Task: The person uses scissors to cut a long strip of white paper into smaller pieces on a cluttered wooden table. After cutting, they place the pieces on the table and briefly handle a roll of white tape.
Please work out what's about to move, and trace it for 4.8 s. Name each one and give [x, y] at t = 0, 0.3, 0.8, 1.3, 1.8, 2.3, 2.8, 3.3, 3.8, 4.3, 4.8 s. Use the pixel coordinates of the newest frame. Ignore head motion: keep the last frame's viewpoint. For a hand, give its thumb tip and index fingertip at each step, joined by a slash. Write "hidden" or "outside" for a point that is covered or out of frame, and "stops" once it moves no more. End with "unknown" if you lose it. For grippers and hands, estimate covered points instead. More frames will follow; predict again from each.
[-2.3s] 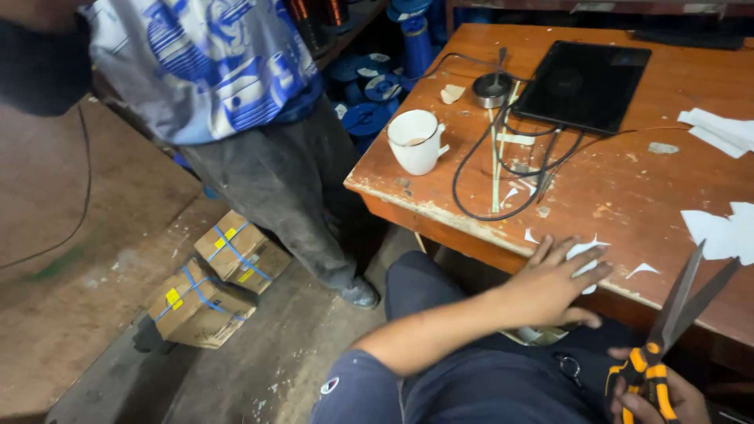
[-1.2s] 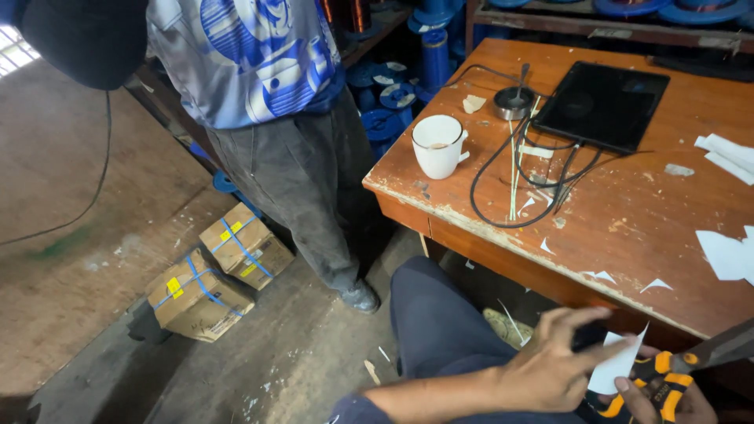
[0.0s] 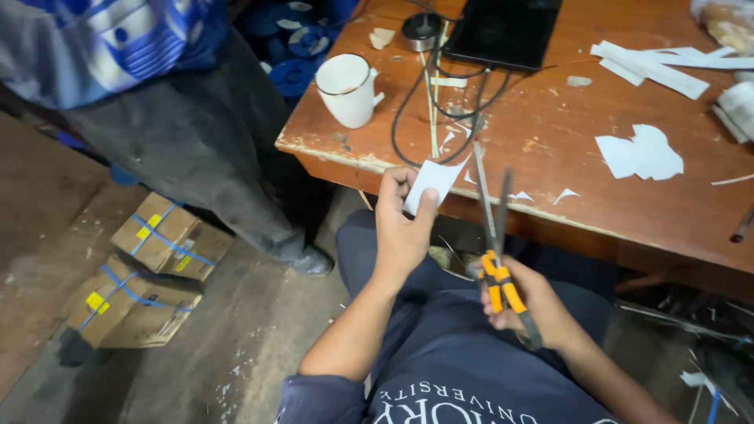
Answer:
orange and black scissors: [495, 257] [495, 245] [495, 244] [493, 244] [491, 243] [494, 245] [496, 247] [495, 250] [496, 250] [602, 219] [556, 187]
small white paper piece: [434, 186] [465, 201] [469, 210] [467, 212] [467, 213] [462, 214] [456, 213] [450, 212] [443, 206] [459, 221] [602, 134]
left hand: [430, 191]/[418, 191] [470, 206]/[456, 199] [480, 218]/[461, 195] [475, 219]/[458, 196] [475, 220]/[457, 199] [469, 221]/[455, 198] [464, 221]/[457, 196] [459, 219]/[460, 192] [448, 209]/[456, 181] [477, 216]/[473, 192] [627, 114]/[624, 105]
right hand: [487, 320]/[476, 267] [485, 309]/[478, 254] [484, 306]/[480, 248] [484, 305]/[480, 251] [483, 298]/[478, 251] [486, 303]/[483, 256] [489, 306]/[488, 257] [487, 304]/[489, 261] [489, 310]/[490, 265] [606, 255]/[625, 237] [586, 209]/[589, 196]

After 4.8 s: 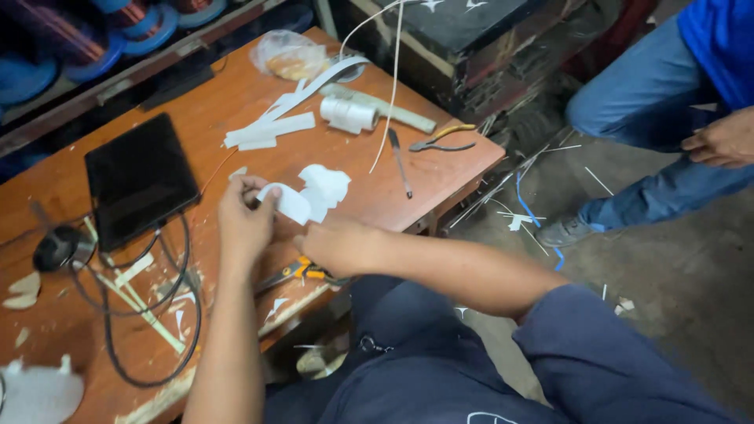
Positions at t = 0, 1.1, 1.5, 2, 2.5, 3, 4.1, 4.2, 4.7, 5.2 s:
small white paper piece: [286, 203] [305, 203] [305, 203] [305, 203] hidden hidden hidden hidden hidden hidden
stack of cut white paper pieces: [324, 188] [323, 205] [341, 205] [339, 207] [279, 207] [282, 206] [280, 214] stops
left hand: [276, 190]/[267, 186] [306, 270]/[291, 252] [304, 271]/[290, 256] [302, 272]/[285, 259] [271, 221]/[254, 199] [271, 221]/[265, 199] [274, 228]/[268, 205] [271, 228]/[267, 205] [273, 221]/[275, 211] [272, 222]/[273, 212]
right hand: [332, 261]/[324, 251] [318, 214]/[293, 179] [324, 216]/[305, 193] [323, 213]/[311, 188] [292, 208]/[273, 203] [300, 203]/[260, 191] [300, 214]/[257, 194] stops

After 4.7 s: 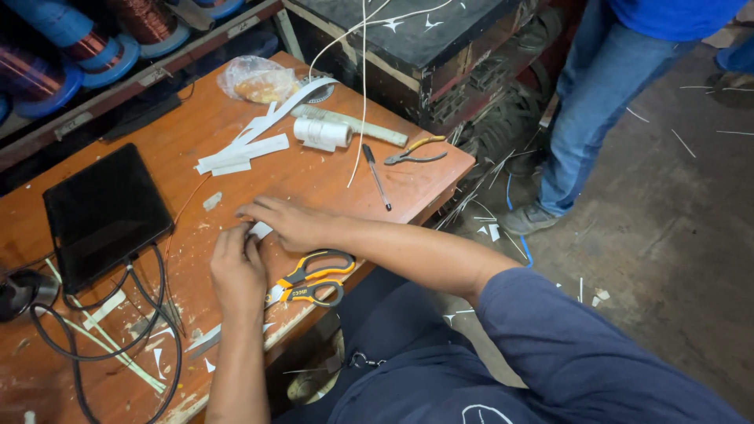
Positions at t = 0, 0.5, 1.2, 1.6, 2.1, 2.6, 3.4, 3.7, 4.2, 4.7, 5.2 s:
stack of cut white paper pieces: [260, 230] [260, 230] [258, 229] [258, 228] [249, 223] [252, 227] [255, 221] [254, 221] [253, 222] [246, 218] [254, 226]
left hand: [253, 237]/[254, 226] [251, 239]/[252, 228] [255, 238]/[248, 227] [255, 239]/[252, 231] [243, 235]/[231, 222] [237, 241]/[241, 226] [243, 241]/[242, 216] [240, 244]/[243, 218] [238, 237]/[240, 218] [236, 238]/[223, 213] [238, 239]/[239, 222]
right hand: [281, 228]/[234, 213] [280, 227]/[233, 214] [275, 225]/[230, 214] [276, 228]/[232, 212] [274, 213]/[241, 210] [270, 220]/[251, 219] [272, 213]/[249, 217] [272, 212]/[253, 217] [269, 214]/[245, 213] [264, 209]/[246, 206] [270, 220]/[254, 218]

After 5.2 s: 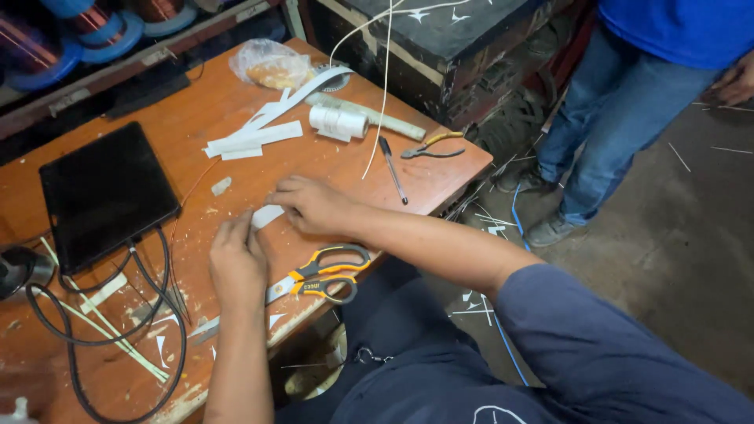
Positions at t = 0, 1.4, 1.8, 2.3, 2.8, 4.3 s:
left hand: [250, 228]/[252, 210] [287, 225]/[260, 191] [286, 229]/[258, 192] [285, 227]/[247, 189] [279, 224]/[253, 195] [282, 225]/[258, 195]
right hand: [285, 210]/[269, 207] [272, 222]/[266, 206] [265, 225]/[264, 210] [264, 220]/[265, 204] [268, 224]/[264, 200] [273, 216]/[269, 211]

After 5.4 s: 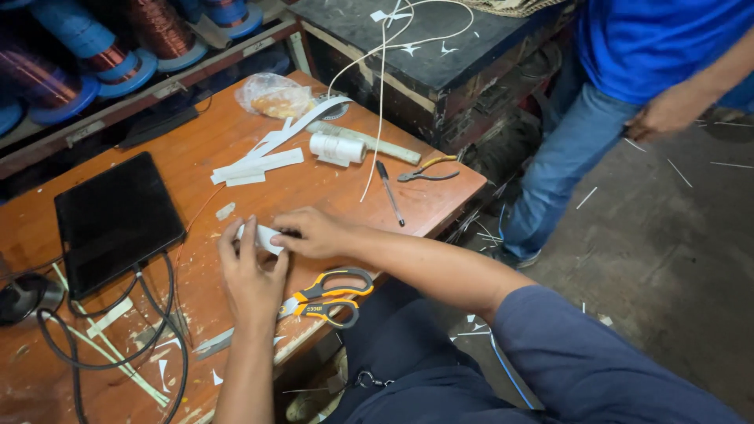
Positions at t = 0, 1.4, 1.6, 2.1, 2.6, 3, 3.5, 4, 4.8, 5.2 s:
orange and black scissors: [293, 305] [293, 305] [293, 305] [294, 303] [346, 204] stops
stack of cut white paper pieces: [266, 238] [437, 44] [437, 44] hidden hidden hidden hidden hidden hidden hidden
short white paper strip: [262, 164] [262, 164] [262, 164] [262, 164] [262, 164] [262, 164] [241, 169] [246, 153] [255, 125] [255, 125]
left hand: [281, 250]/[252, 219] [273, 250]/[273, 246] [273, 249]/[275, 242] [258, 256]/[257, 252] [233, 255]/[236, 251] [301, 357]/[296, 325] [282, 356]/[276, 330] [277, 343]/[281, 344] [264, 337]/[263, 336] [266, 335]/[266, 333]
right hand: [273, 239]/[270, 235] [456, 31]/[464, 26] [460, 29]/[463, 23] [326, 332]/[299, 302] [351, 228]/[346, 207] [316, 195]/[307, 177] [262, 171]/[255, 167] unknown

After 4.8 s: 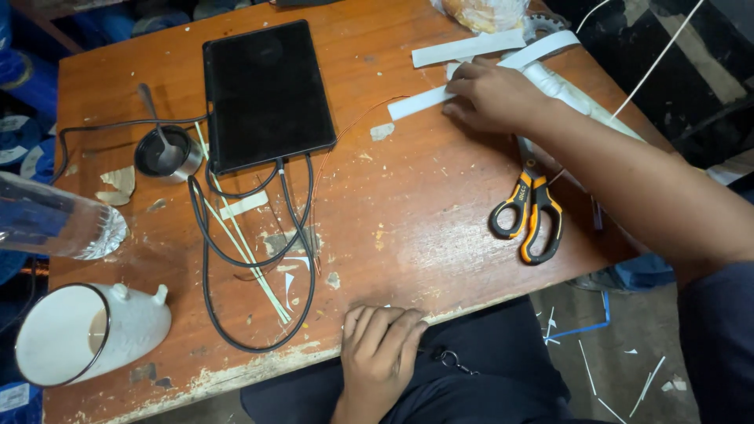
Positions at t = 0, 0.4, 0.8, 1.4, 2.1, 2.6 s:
long white paper strip: [518, 59] [499, 72] stops
left hand: [423, 320]/[420, 317] [424, 316]/[423, 313] [427, 284]/[456, 253] outside outside outside/[430, 422]
right hand: [447, 109]/[452, 96] [465, 71]/[456, 53] [565, 120]/[569, 138] outside/[494, 406] [420, 109]/[431, 114] [457, 121]/[455, 119]

